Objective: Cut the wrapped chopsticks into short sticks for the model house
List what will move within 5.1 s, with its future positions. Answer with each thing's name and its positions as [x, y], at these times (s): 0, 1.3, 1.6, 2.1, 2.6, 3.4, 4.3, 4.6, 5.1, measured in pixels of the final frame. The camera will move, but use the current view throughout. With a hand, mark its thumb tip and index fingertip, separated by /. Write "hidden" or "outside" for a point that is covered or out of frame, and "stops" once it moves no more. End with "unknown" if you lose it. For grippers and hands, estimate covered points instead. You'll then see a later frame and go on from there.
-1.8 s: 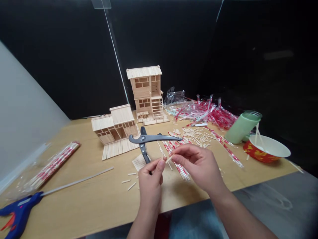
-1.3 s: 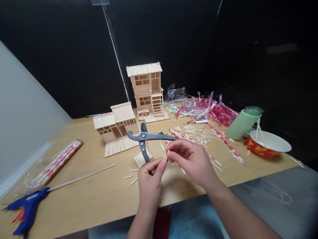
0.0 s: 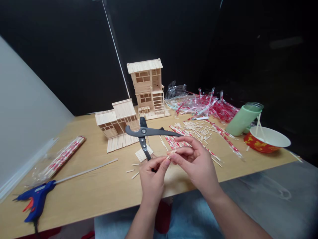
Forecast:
black pipe cutter: [144, 133] [188, 156] [192, 153] [212, 148] [208, 137] [205, 126] [198, 139] [205, 144] [208, 146]
short wooden stick: [167, 158] [172, 145] [177, 143] hidden hidden [139, 166] [173, 151] [173, 152] [174, 156]
short wooden stick: [170, 155] [175, 143] [179, 141] [200, 133] hidden hidden hidden hidden hidden
left hand: [170, 159]/[170, 158] [169, 147]/[170, 147] [173, 145]/[174, 144] [196, 132]/[195, 134] [185, 139]/[186, 141] [139, 171]/[137, 170] [176, 155]/[178, 156] [174, 156]/[178, 159] [173, 158]/[177, 157]
right hand: [170, 156]/[176, 141] [187, 168]/[183, 169] [193, 163]/[190, 167] [207, 153]/[214, 166] unknown

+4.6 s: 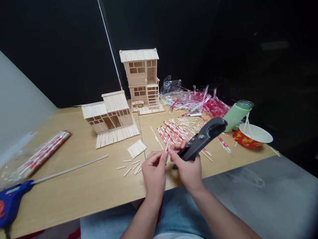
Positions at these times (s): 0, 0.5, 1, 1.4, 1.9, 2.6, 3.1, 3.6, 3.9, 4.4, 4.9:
black pipe cutter: [200, 141] [202, 142] [204, 140] [214, 154] [195, 135] [194, 138] [183, 139] [189, 141] [206, 135] [217, 120] [202, 116]
short wooden stick: [166, 149] [167, 152] [171, 152] [170, 152] [172, 159] [169, 159] [166, 145] [175, 131] [164, 141] [147, 154] [131, 167]
short wooden stick: [169, 147] [169, 150] [173, 150] [173, 154] [173, 158] [171, 157] [167, 143] [177, 130] [193, 124] hidden hidden
left hand: [168, 152]/[171, 156] [167, 154]/[171, 154] [171, 155]/[175, 156] [171, 153]/[173, 163] [174, 161]/[177, 163] [170, 161]/[174, 161] [165, 149]/[166, 151] [173, 135]/[171, 137] [186, 127]/[185, 131] [180, 139]/[178, 144] [130, 172]/[129, 171]
right hand: [169, 150]/[181, 149] [170, 152]/[183, 150] [174, 151]/[185, 150] [175, 153]/[186, 155] [172, 153]/[183, 149] [171, 154]/[181, 152] [174, 152]/[175, 152] [186, 150]/[190, 161] [200, 142]/[210, 157] [211, 131]/[216, 135] [204, 127]/[208, 124]

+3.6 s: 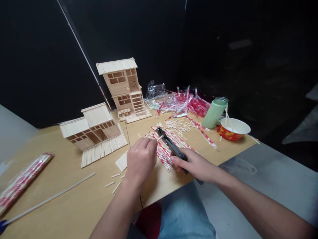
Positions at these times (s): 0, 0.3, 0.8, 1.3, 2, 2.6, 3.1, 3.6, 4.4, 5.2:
black pipe cutter: [172, 147] [187, 138] [199, 120] [187, 116] [176, 133] [172, 152] [184, 150] [174, 149] [176, 149] [181, 151]
short wooden stick: [158, 139] [149, 150] [134, 166] [120, 183] hidden hidden hidden hidden hidden hidden
short wooden stick: [160, 137] [175, 128] hidden hidden hidden hidden hidden hidden hidden hidden
short wooden stick: hidden hidden hidden hidden hidden [153, 173] [156, 179] [160, 186] [161, 190] [163, 192]
left hand: [156, 143]/[156, 145] [169, 133]/[169, 136] [165, 145]/[164, 151] [118, 189]/[118, 188] [140, 179]/[141, 177] [152, 173]/[154, 174] [154, 172]/[155, 175] [160, 178]/[155, 178] [163, 180]/[156, 179] [167, 182]/[157, 177]
right hand: [169, 157]/[176, 167] [182, 146]/[194, 159] [195, 131]/[200, 135] [190, 127]/[193, 124] [168, 154]/[173, 148] [153, 176]/[163, 170] [158, 169]/[168, 165] [157, 176]/[166, 168] [161, 179]/[168, 169] [163, 181]/[170, 169]

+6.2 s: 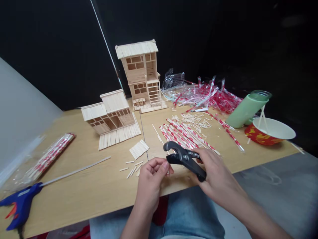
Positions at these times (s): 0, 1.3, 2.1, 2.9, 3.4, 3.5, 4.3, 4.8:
black pipe cutter: [185, 159] [233, 145] [219, 163] [261, 136] [226, 157] [225, 158] [185, 156] [191, 150]
short wooden stick: [169, 166] [210, 159] [207, 154] [203, 158] [196, 165] [190, 169] [165, 167] [171, 166]
left hand: [170, 162]/[170, 167] [214, 159]/[208, 168] [215, 160]/[207, 169] [207, 159]/[201, 164] [195, 164]/[192, 166] [193, 171]/[192, 174] [165, 166]/[167, 168] [169, 167]/[167, 169]
right hand: [195, 169]/[189, 154] [241, 164]/[231, 147] [230, 174]/[225, 163] [245, 139]/[236, 152] [200, 169]/[201, 163] [194, 171]/[198, 165] [180, 170]/[180, 166] [169, 169]/[175, 164]

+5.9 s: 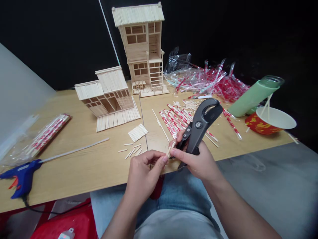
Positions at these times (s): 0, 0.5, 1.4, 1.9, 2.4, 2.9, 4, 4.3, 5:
black pipe cutter: [198, 129] [196, 130] [201, 132] [196, 131] [185, 147] [195, 137] [221, 119] [238, 107] [220, 107]
short wooden stick: [169, 153] [172, 151] [170, 150] [167, 146] [167, 137] [179, 125] [195, 119] [201, 117] [187, 132]
left hand: [167, 156]/[169, 160] [168, 157]/[171, 157] [169, 159]/[171, 159] [169, 151]/[168, 155] [162, 143]/[162, 145] [172, 130]/[170, 134] [200, 110]/[205, 113] [208, 122]/[200, 128] [193, 137]/[187, 145]
right hand: [170, 151]/[178, 141] [172, 151]/[179, 141] [171, 151]/[180, 143] [174, 147]/[177, 141] [180, 160]/[178, 157] [192, 147]/[191, 152] [209, 121]/[223, 135] [217, 116]/[218, 116] [193, 128]/[198, 123]

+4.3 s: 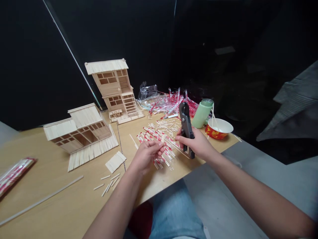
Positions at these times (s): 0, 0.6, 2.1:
black pipe cutter: [186, 127] [169, 132] [135, 163]
short wooden stick: [163, 139] [152, 155] [115, 198]
left hand: [167, 143]/[165, 148] [156, 160]/[155, 167] [117, 200]/[125, 208]
right hand: [174, 137]/[177, 136] [155, 152]/[159, 147] [112, 191]/[124, 181]

